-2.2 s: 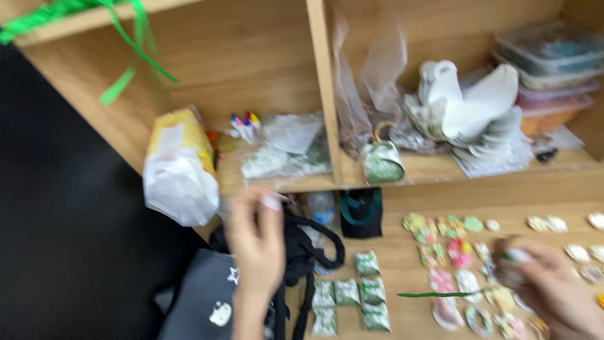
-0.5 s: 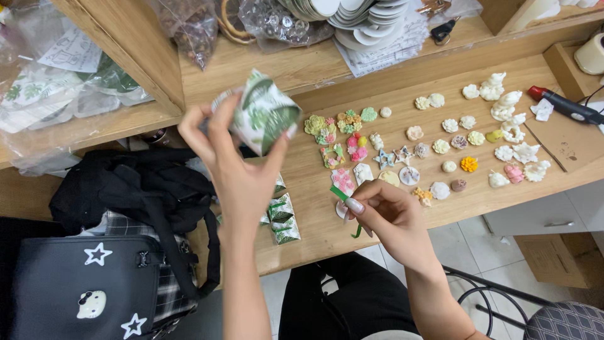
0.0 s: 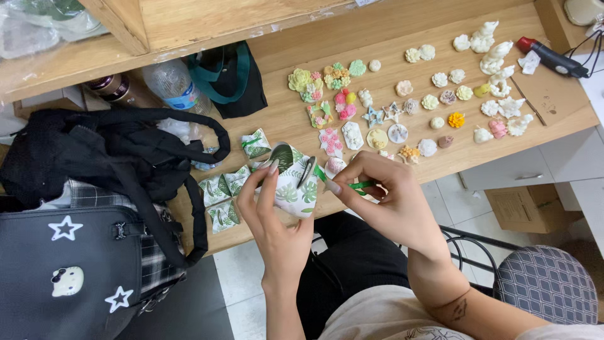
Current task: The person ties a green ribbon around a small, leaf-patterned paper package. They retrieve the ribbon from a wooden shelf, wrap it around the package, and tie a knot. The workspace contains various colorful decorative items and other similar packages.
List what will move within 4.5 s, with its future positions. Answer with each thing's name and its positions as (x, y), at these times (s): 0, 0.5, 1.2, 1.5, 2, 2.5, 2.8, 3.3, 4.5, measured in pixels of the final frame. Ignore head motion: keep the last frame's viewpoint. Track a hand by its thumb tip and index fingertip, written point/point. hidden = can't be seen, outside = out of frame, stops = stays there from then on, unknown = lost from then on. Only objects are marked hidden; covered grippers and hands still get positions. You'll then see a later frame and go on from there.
green ribbon: (357, 185) (348, 186) (343, 185) (358, 183) (350, 187) (350, 187) (325, 181) (308, 176) (335, 164)
leaf-patterned paper gift box: (292, 182) (291, 194) (304, 199) (312, 197) (319, 197) (322, 194) (323, 194) (322, 190) (335, 185)
left hand: (311, 200)/(275, 171) (321, 204)/(271, 180) (290, 200)/(282, 169) (309, 196)/(295, 168) (314, 181)/(317, 180) (316, 178)/(319, 177) (301, 176)/(306, 178) (259, 180)/(269, 178) (362, 214)/(325, 156)
right hand: (337, 188)/(342, 187) (328, 192)/(329, 188) (330, 188)/(328, 184) (340, 185)/(337, 179) (334, 195)/(330, 187) (333, 195)/(330, 188) (338, 183)/(332, 165) (337, 173)/(343, 170) (358, 157)/(364, 161)

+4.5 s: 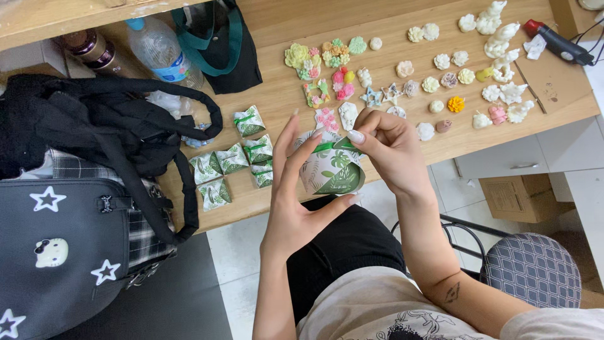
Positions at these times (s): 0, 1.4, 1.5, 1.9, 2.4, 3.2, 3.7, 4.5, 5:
green ribbon: (330, 145) (341, 160) (337, 162) (325, 167) (332, 171) (333, 167) (316, 161) (317, 186) (323, 169)
leaf-patterned paper gift box: (330, 165) (338, 194) (335, 199) (324, 204) (323, 206) (332, 200) (306, 184) (326, 195) (315, 187)
left hand: (356, 196)/(320, 136) (352, 215)/(343, 169) (345, 217)/(336, 169) (330, 222)/(323, 173) (331, 226)/(322, 174) (344, 218)/(335, 167) (320, 193)/(302, 157) (348, 205)/(338, 177) (329, 192)/(313, 165)
right hand: (354, 139)/(360, 143) (322, 125)/(317, 141) (316, 122)/(311, 140) (348, 163)/(320, 133) (334, 161)/(330, 154) (311, 159)/(306, 153) (348, 153)/(344, 146) (364, 160)/(359, 155) (336, 165)/(334, 157)

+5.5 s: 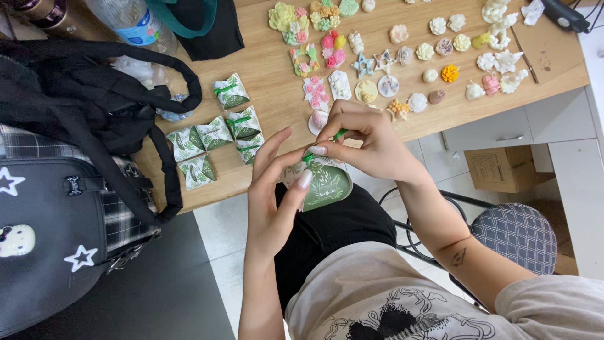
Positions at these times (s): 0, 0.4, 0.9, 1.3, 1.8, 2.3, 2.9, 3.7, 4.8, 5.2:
green ribbon: (311, 156) (330, 144) (315, 172) (309, 178) (308, 179) (308, 179) (307, 177) (303, 173) (311, 184) (310, 186)
leaf-patterned paper gift box: (321, 182) (309, 179) (316, 191) (315, 195) (316, 194) (313, 196) (312, 194) (314, 199) stops
left hand: (309, 178)/(308, 155) (296, 167)/(293, 160) (297, 182)/(296, 179) (295, 185)/(295, 183) (297, 183)/(298, 182) (295, 185)/(296, 184) (292, 183)/(293, 183) (297, 188)/(298, 185) stops
right hand: (322, 149)/(319, 142) (315, 156)/(314, 150) (317, 154)/(322, 159) (322, 170)/(319, 169) (315, 162)/(308, 151) (317, 172)/(316, 171) (313, 172)/(308, 171) (323, 189)/(313, 179) (310, 181)/(311, 173) (309, 180)/(311, 170)

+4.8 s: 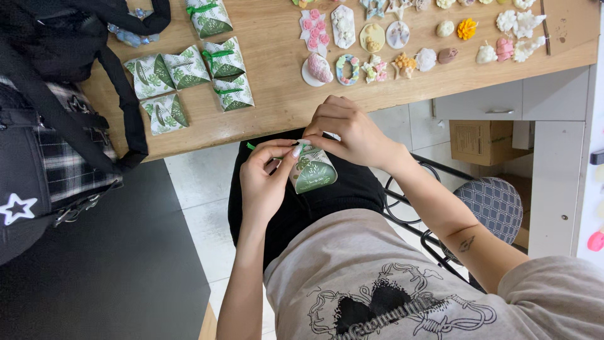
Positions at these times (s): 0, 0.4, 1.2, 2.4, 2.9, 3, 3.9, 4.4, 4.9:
green ribbon: (308, 148) (307, 151) (303, 149) (317, 163) (313, 158) (314, 164) (306, 160) (316, 158) (317, 153)
leaf-patterned paper gift box: (312, 168) (310, 169) (305, 169) (306, 186) (305, 189) (306, 190) (311, 193) (311, 191) (313, 186)
left hand: (296, 151)/(295, 151) (295, 151)/(295, 151) (290, 152)/(289, 151) (298, 167)/(297, 167) (298, 169)/(297, 168) (300, 169)/(299, 170) (305, 169)/(306, 168) (308, 167)/(309, 167) (317, 188)/(314, 164)
right hand: (308, 145)/(310, 136) (307, 144)/(311, 132) (313, 148)/(313, 138) (334, 177)/(325, 151) (339, 156)/(330, 126) (320, 163)/(310, 137) (322, 170)/(304, 141) (326, 154)/(318, 159) (323, 151)/(318, 152)

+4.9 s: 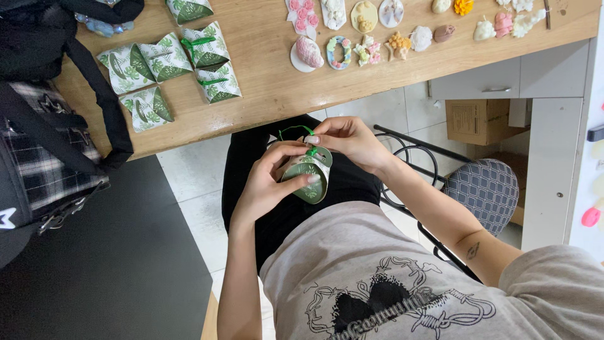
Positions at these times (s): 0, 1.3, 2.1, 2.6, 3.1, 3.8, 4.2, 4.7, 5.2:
green ribbon: (310, 142) (319, 140) (316, 145) (315, 151) (318, 148) (310, 156) (301, 156) (298, 165) (301, 161)
leaf-patterned paper gift box: (307, 177) (314, 181) (311, 181) (311, 179) (309, 184) (305, 184) (306, 188) stops
left hand: (311, 179)/(307, 153) (322, 174)/(318, 154) (322, 176)/(314, 157) (316, 171)/(314, 150) (311, 164)/(309, 160) (303, 162)/(302, 163) (294, 167)/(295, 172) stops
right hand: (316, 139)/(311, 140) (331, 151)/(328, 147) (319, 143)/(324, 144) (326, 157)/(329, 155) (326, 159)/(331, 158) (335, 172)/(325, 162) (320, 182)/(311, 168) (320, 172)/(311, 165) (316, 169)/(308, 164)

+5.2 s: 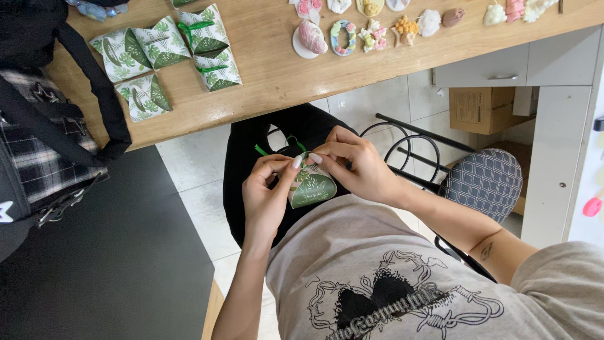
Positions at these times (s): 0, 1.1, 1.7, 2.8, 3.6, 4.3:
green ribbon: (303, 153) (305, 154) (310, 161) (322, 163) (317, 160) (313, 158)
right hand: (318, 162)/(310, 157) (324, 158)/(317, 152) (345, 178)/(343, 159) (356, 187)/(371, 176) (333, 174)/(322, 131) (340, 165)/(310, 154)

